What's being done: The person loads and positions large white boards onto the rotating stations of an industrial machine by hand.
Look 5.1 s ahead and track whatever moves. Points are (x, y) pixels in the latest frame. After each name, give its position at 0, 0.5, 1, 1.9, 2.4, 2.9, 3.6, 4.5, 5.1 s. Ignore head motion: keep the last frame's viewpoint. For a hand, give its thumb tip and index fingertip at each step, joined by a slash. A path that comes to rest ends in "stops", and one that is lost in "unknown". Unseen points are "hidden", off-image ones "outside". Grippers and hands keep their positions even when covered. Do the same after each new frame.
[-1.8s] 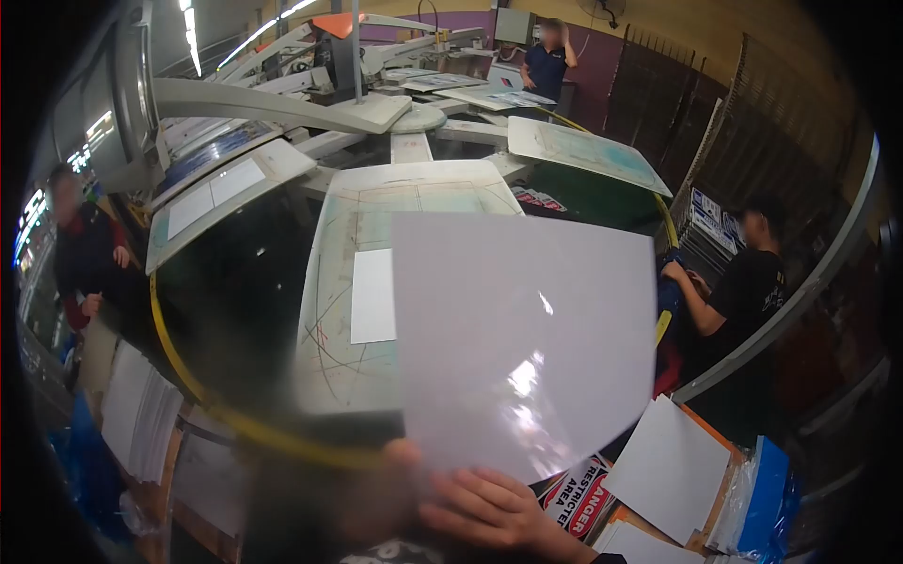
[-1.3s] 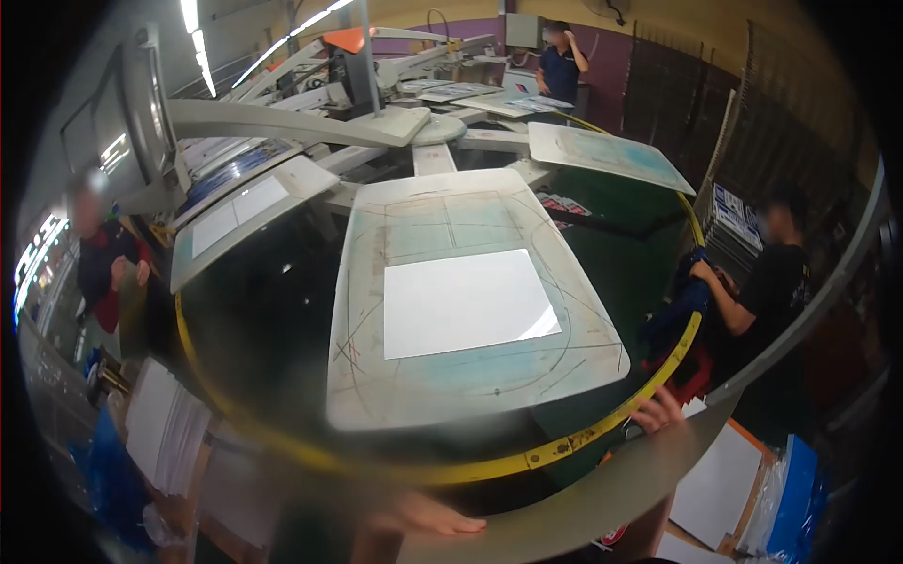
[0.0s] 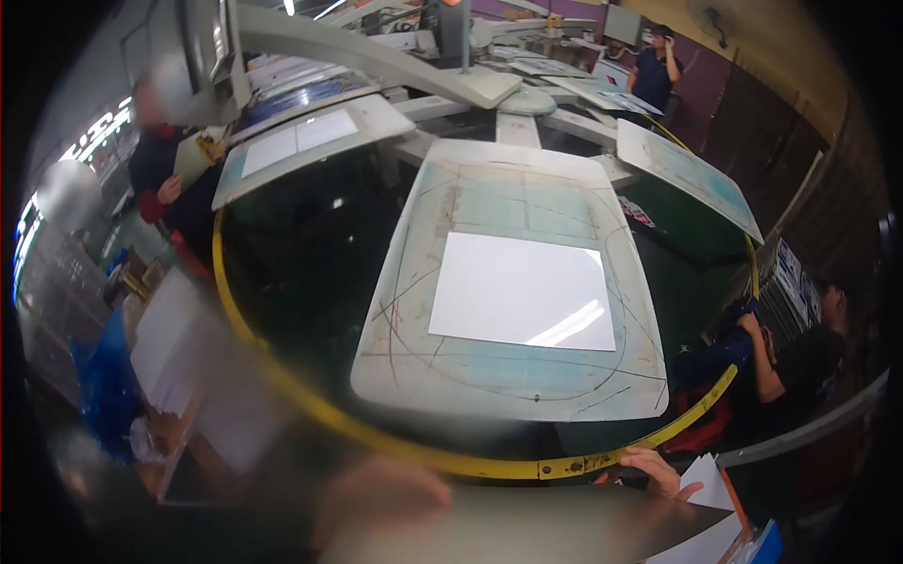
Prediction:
glossy white board: (550, 533) (519, 523) (576, 466) (548, 524) (574, 554) (551, 526) (543, 523) (522, 503) (518, 520)
left hand: (378, 493)/(439, 501) (416, 489)/(449, 474) (399, 465)/(451, 458) (372, 462)/(430, 491) (392, 481)/(445, 501) (401, 478)/(457, 485) (394, 478)/(451, 477) (385, 495)/(436, 483) (421, 478)/(443, 484)
right hand: (701, 489)/(639, 457) (701, 479)/(636, 460) (658, 489)/(651, 462) (673, 502)/(622, 504) (690, 502)/(616, 503) (683, 502)/(617, 496) (716, 478)/(651, 464) (654, 501)/(609, 498) (660, 492)/(616, 492)

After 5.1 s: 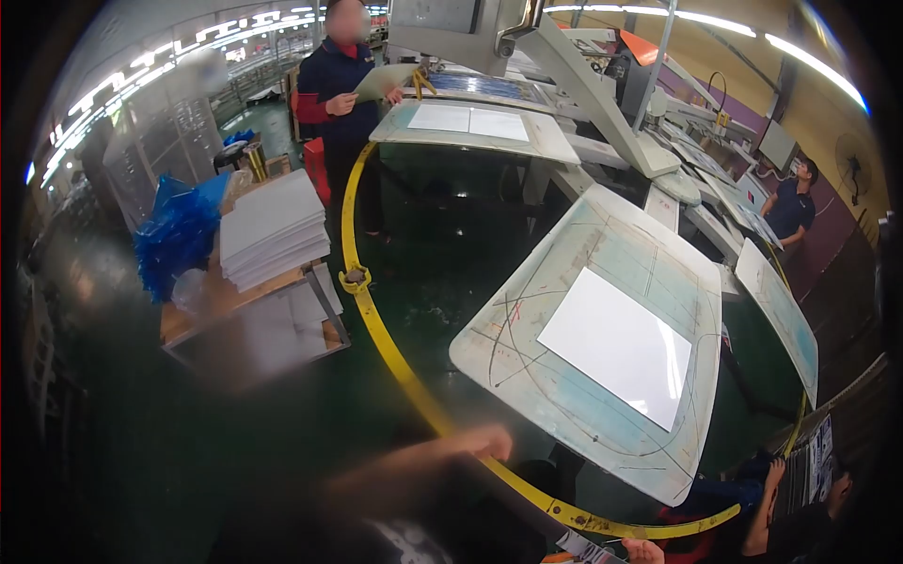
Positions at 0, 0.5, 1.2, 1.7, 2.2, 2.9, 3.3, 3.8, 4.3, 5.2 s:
glossy white board: (550, 527) (569, 491) (558, 427) (576, 410) (637, 380) (624, 326) (620, 328) (619, 334) (614, 338) (624, 345)
left hand: (493, 451)/(503, 468) (469, 479)/(486, 462) (455, 437)/(458, 416) (487, 422)/(481, 383) (578, 386)/(581, 329) (563, 336)/(573, 281) (558, 339)/(568, 287) (557, 338)/(569, 287) (555, 337)/(568, 288) (541, 541)/(568, 531)
right hand: (670, 552)/(634, 539) (689, 541)/(680, 527) (649, 540)/(639, 530) (635, 505)/(663, 496) (683, 461)/(711, 461) (664, 389)/(700, 384) (660, 389)/(694, 380) (656, 395)/(691, 389) (657, 396)/(688, 385) outside

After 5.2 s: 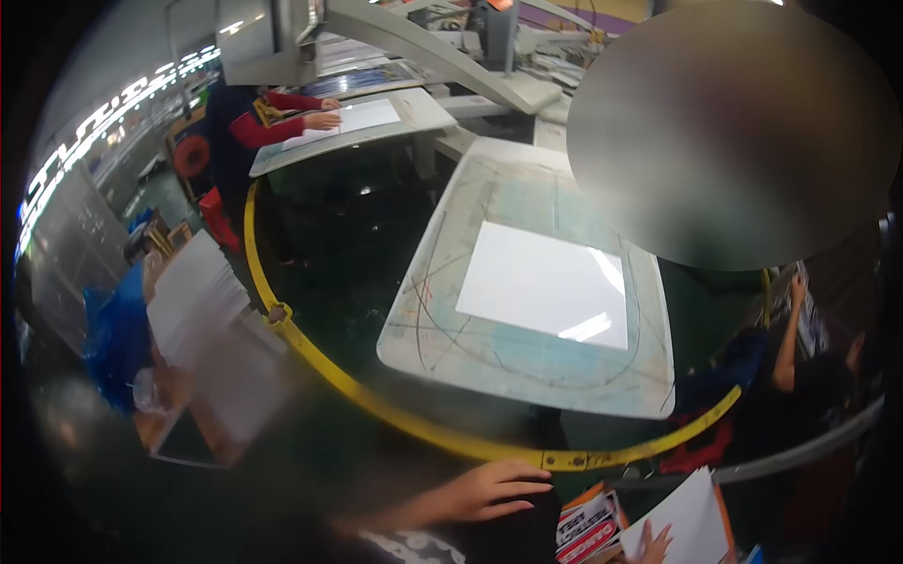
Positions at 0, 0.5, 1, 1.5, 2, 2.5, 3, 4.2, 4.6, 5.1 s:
glossy white board: (684, 525) (699, 515) (727, 496) (647, 462) (663, 471) (674, 479) (635, 428) (546, 266) (543, 273) (541, 278)

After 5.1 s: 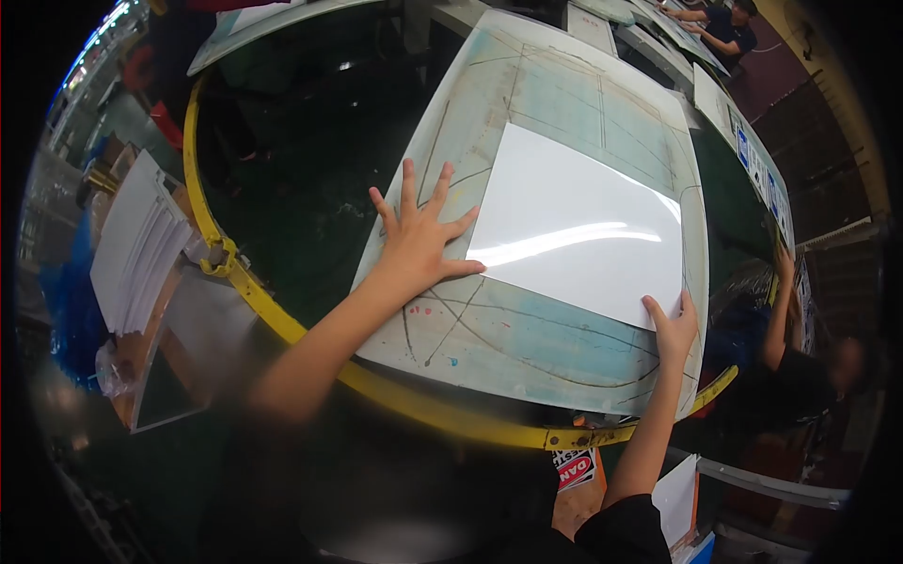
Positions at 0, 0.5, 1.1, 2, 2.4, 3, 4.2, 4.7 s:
glossy white board: (586, 226) (583, 224) (599, 244) (599, 244) (599, 244) (599, 244) (599, 244) hidden
glossy white board: (676, 501) (676, 501) (676, 501) (662, 527) (668, 540) (670, 542) (621, 416) (602, 245)
left hand: (478, 270)/(475, 219) (480, 273)/(478, 222) (532, 343)/(547, 285) (597, 522)/(621, 483) (602, 538)/(638, 498) outside/(631, 544) (530, 485)/(545, 431) (499, 276)/(498, 206)
right hand: (648, 300)/(684, 292) (646, 300)/(681, 291) (668, 401)/(687, 379) (618, 539)/(640, 525) outside/(656, 554) outside/(658, 555) (645, 489)/(689, 470) (667, 325)/(711, 305)

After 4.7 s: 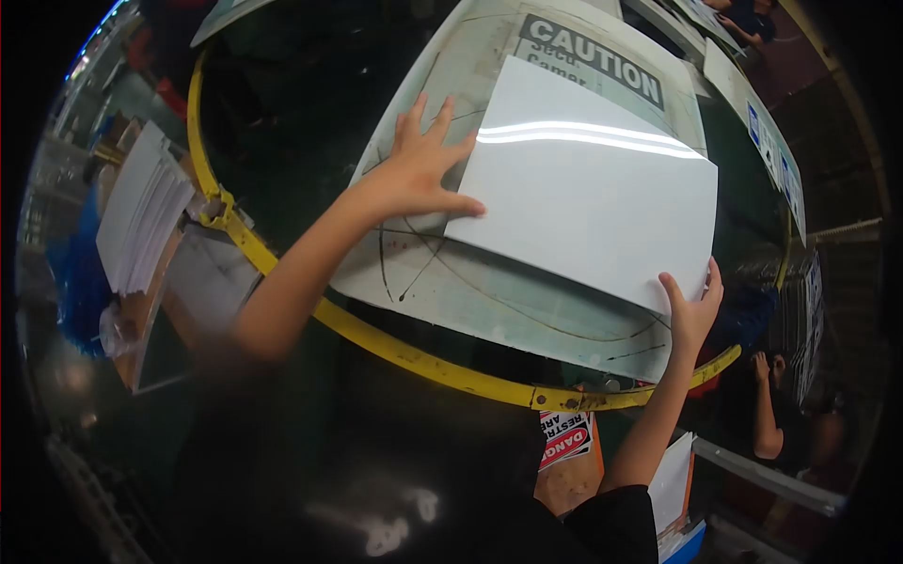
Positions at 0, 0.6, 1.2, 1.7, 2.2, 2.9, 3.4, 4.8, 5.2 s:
glossy white board: (593, 190) (565, 170) (562, 169) (564, 168) (563, 172) (582, 184) stops
glossy white board: (672, 482) (672, 482) (672, 482) (672, 482) (672, 482) (657, 504) (660, 512) (623, 417) (623, 345)
left hand: (475, 208)/(477, 140) (469, 195)/(469, 128) (467, 195)/(466, 129) (464, 193)/(466, 140) (464, 191)/(464, 140) (368, 409)/(377, 393) (518, 463)/(546, 461) (473, 402)/(470, 380) (488, 348)/(486, 324)
right hand: (662, 278)/(710, 262) (643, 248)/(692, 235) (637, 247)/(686, 233) (635, 248)/(682, 238) (632, 251)/(676, 234) (601, 515)/(638, 490) (626, 546)/(649, 537) (646, 484)/(672, 469) (657, 428)/(697, 406)

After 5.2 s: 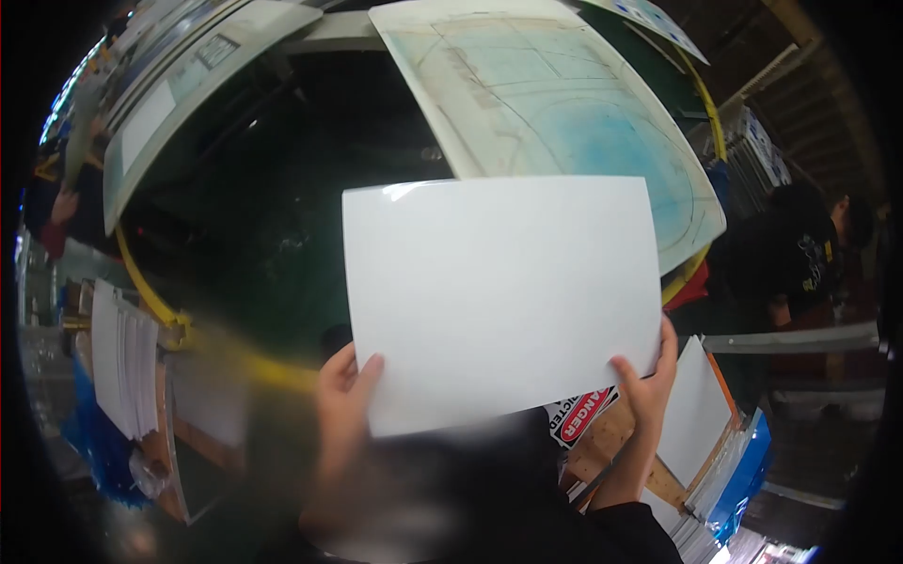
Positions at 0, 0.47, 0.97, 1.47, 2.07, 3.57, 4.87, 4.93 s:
glossy white board: (504, 299) (415, 177) (389, 166) (375, 179) (410, 169) (452, 193) stops
glossy white board: (694, 412) (694, 412) (694, 412) (694, 412) (694, 412) (692, 419) (761, 429) (768, 418)
left hand: (380, 355)/(375, 336) (346, 230)/(341, 202) (339, 225)/(323, 188) (337, 225)/(318, 191) unknown
right hand: (620, 359)/(657, 317) (580, 218)/(614, 195) (531, 188)/(577, 165) (529, 194)/(569, 171) (525, 197)/(559, 168) (633, 455)/(652, 420) (733, 480)/(749, 472) (722, 489)/(739, 482)

